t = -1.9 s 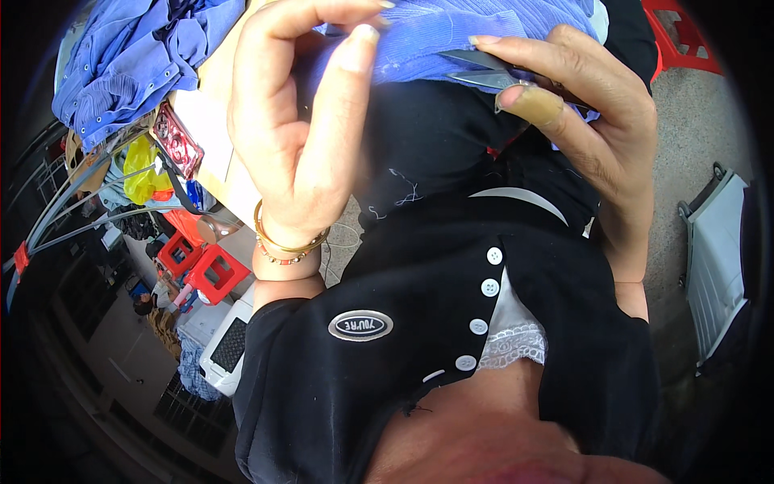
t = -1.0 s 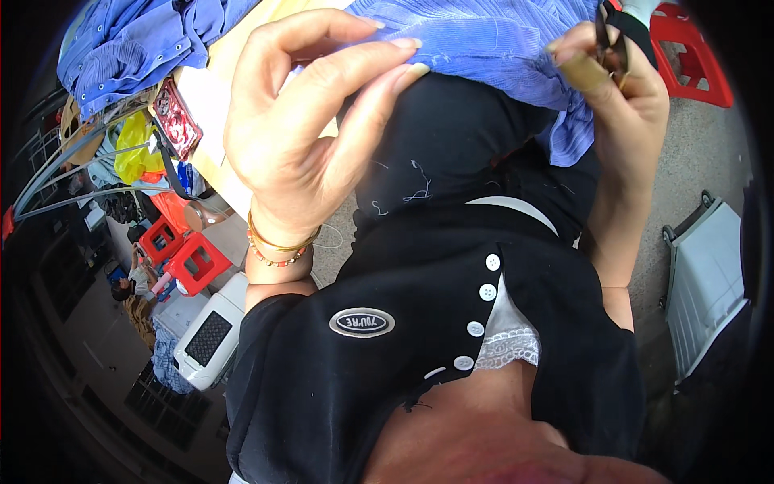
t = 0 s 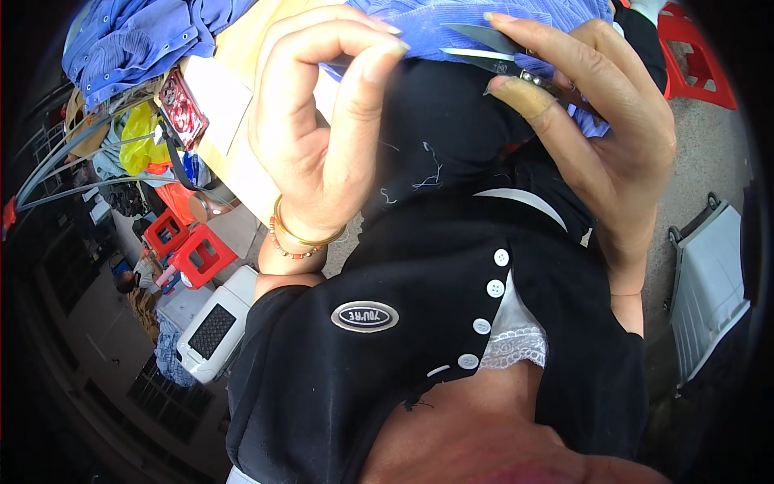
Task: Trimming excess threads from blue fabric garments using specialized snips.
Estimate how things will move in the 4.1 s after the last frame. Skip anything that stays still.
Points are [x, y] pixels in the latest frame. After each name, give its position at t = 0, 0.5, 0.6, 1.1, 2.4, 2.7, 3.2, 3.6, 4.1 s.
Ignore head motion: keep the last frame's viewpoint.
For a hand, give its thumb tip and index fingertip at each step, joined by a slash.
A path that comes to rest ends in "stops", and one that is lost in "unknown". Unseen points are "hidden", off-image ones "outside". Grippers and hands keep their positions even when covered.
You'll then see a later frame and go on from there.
blue ribbed garment: [466, 19] [475, 17] [470, 15] [461, 22] [495, 27] [532, 40] [492, 41] [465, 31] [450, 33]
metal thread snips: [510, 58] [505, 65] [501, 63] [504, 44] [687, 87] [656, 51] [580, 85] [523, 73] [520, 66]
left hand: [358, 51]/[360, 36] [373, 51]/[374, 33] [368, 48]/[366, 25] [395, 33]/[389, 21] [267, 40]/[293, 26] [398, 24]/[404, 12] [369, 23]/[367, 3] [361, 26]/[363, 8] [357, 28]/[359, 7]
right hand: [505, 100]/[505, 21] [503, 99]/[500, 30] [507, 99]/[500, 27] [513, 77]/[489, 11] [653, 77]/[661, 80] [629, 55]/[643, 59] [551, 98]/[558, 46] [507, 94]/[515, 33] [507, 91]/[506, 39]

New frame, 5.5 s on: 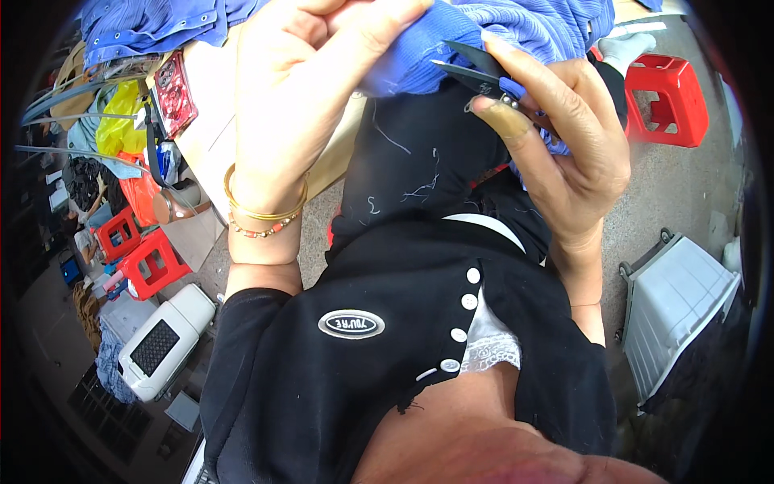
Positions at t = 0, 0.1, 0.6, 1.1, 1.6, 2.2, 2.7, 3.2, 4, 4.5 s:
blue ribbed garment: [484, 27] [489, 22] [503, 22] [465, 44] [472, 48] [557, 77] [512, 88] [489, 87] [532, 93] [481, 83]
metal thread snips: [498, 81] [498, 72] [500, 71] [526, 57] [527, 72] [679, 140] [642, 130] [601, 122] [582, 112] [543, 106]
left hand: [395, 8]/outside [394, 6]/outside [384, 6]/outside outside [467, 4]/outside [435, 45]/[437, 29] [403, 67]/[402, 59] [544, 298]/[548, 277] [503, 79]/[510, 64] [351, 28]/[360, 34]
right hand: [477, 114]/[490, 44] [477, 108]/[491, 39] [474, 97]/[491, 34] [497, 66]/[499, 31] [484, 76]/[493, 33] [654, 113]/[650, 91] [596, 66]/[592, 59] [558, 100]/[571, 81] [548, 103]/[558, 86] [525, 121]/[533, 75]

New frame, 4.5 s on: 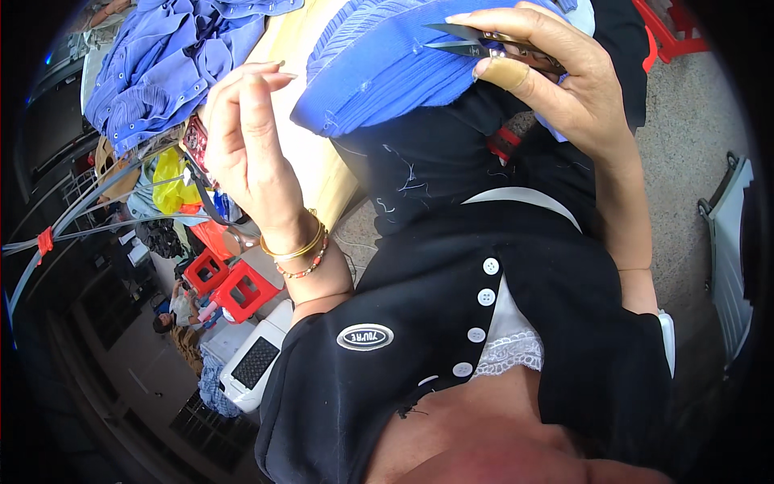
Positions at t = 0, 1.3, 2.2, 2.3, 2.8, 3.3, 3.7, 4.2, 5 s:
blue ribbed garment: [411, 58] [411, 62] [411, 61] [411, 62] [404, 64] [457, 30] [464, 30] [464, 35] [410, 44]
metal thread snips: [493, 47] [488, 49] [490, 50] [489, 51] [502, 23] outside [561, 11] [556, 15] [481, 66]
left hand: [262, 81]/[280, 76] [321, 104]/[307, 83] [320, 103]/[308, 84] [320, 104]/[308, 84] [300, 116]/[308, 104] [327, 67]/[325, 58] [411, 80]/[383, 34] [397, 86]/[382, 62] [336, 87]/[323, 57]
right hand: [481, 74]/[463, 19] [481, 72]/[460, 28] [486, 72]/[465, 31] [483, 73]/[463, 31] [489, 43]/[473, 3] [590, 15]/outside [537, 26]/[537, 10] [529, 28]/[535, 17] [471, 87]/[454, 29]

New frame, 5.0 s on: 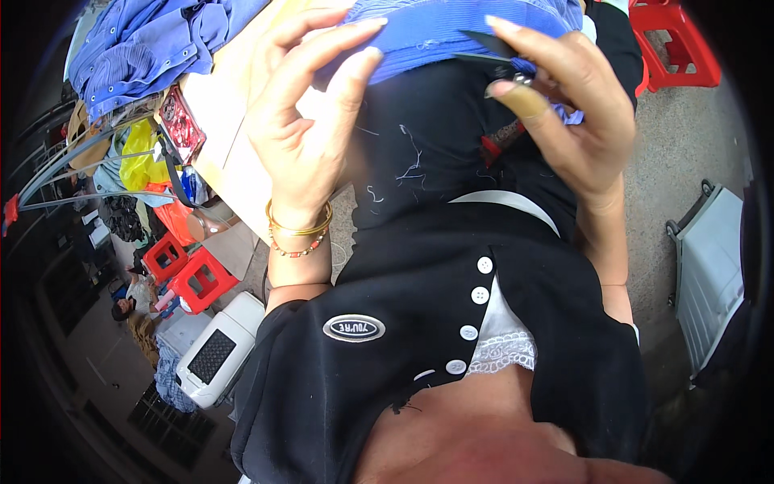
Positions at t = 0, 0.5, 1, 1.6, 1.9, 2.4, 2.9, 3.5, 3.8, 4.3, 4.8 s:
blue ribbed garment: [447, 29] [451, 19] [436, 22] [420, 26] [408, 19] [417, 12] [402, 19] [400, 36] [411, 28] [517, 22] [454, 26]
metal thread snips: [515, 64] [475, 68] [479, 67] [513, 39] [470, 47] [461, 50] [417, 73] [459, 32] [535, 21] hidden [522, 50]
left hand: [358, 57]/[353, 22] [381, 62]/[368, 28] unknown
right hand: [498, 83]/[500, 25] [465, 95]/[466, 32] [470, 89]/[466, 35] [492, 65]/[502, 8] [458, 80]/[451, 16] [461, 87]/[440, 21] [430, 108]/[385, 44] [448, 71]/[428, 5] [506, 34]/[510, 8] [633, 20]/[631, 12] [503, 74]/[507, 21]

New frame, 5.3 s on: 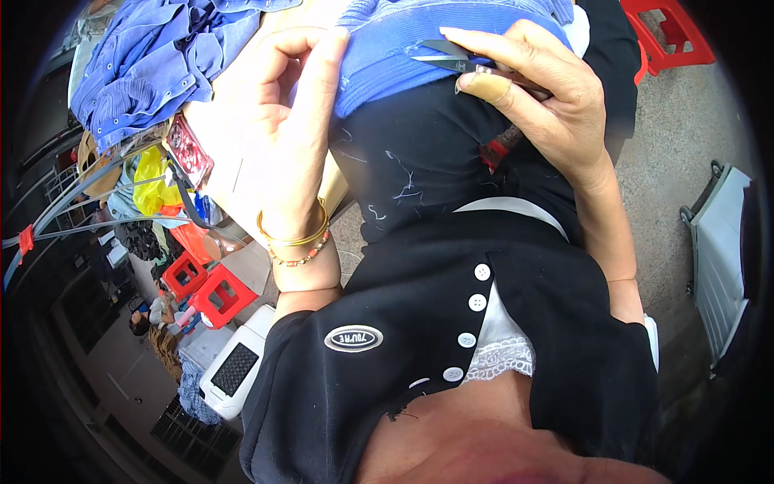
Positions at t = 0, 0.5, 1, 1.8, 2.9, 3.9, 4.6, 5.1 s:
blue ribbed garment: [417, 36] [407, 42] [390, 55] [392, 45] [399, 41] [388, 43] [376, 46] [377, 47]
metal thread snips: [476, 63] [475, 56] [489, 44] [421, 85] [420, 87] [385, 111] [370, 117] [363, 118]
left hand: [337, 43]/[331, 44] [329, 48]/[333, 41] [280, 93]/[288, 65] [309, 98]/[303, 69] [356, 109]/[344, 100] [329, 117]/[314, 107] [313, 127]/[299, 121] [320, 133]/[306, 127]
right hand: [468, 85]/[450, 36] [469, 77]/[448, 32] [475, 72]/[462, 21] [432, 109]/[387, 55] [431, 108]/[397, 59] [399, 135]/[347, 84] [391, 140]/[330, 95] [380, 135]/[322, 103]

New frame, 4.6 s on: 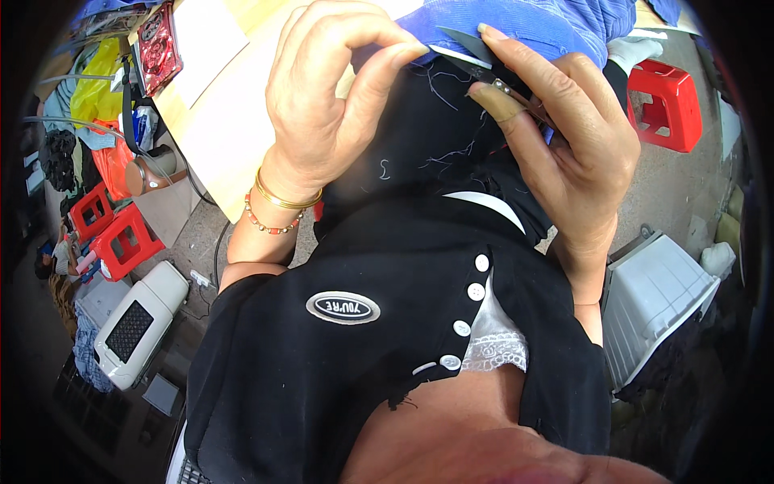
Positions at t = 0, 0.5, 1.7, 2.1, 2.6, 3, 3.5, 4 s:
blue ribbed garment: [532, 24] [530, 25] outside [498, 5] [545, 26] [570, 48] [526, 62] [546, 73]
metal thread snips: [493, 71] [485, 68] [429, 51] [481, 27] [588, 56] [665, 162] [573, 169] [550, 174]
left hand: [398, 47]/[390, 33] [400, 58]/[391, 43] [325, 38]/[341, 26] [284, 13]/outside [353, 9]/outside [324, 26]/[321, 3] [330, 64]/[316, 51] [334, 30]/[332, 17]
right hand: [482, 101]/[484, 30] [474, 92]/[468, 31] [435, 81]/[414, 19] [506, 58]/[500, 8] [571, 70]/[572, 43] [635, 129]/[649, 117] [560, 159]/[567, 146] [540, 164]/[545, 154]

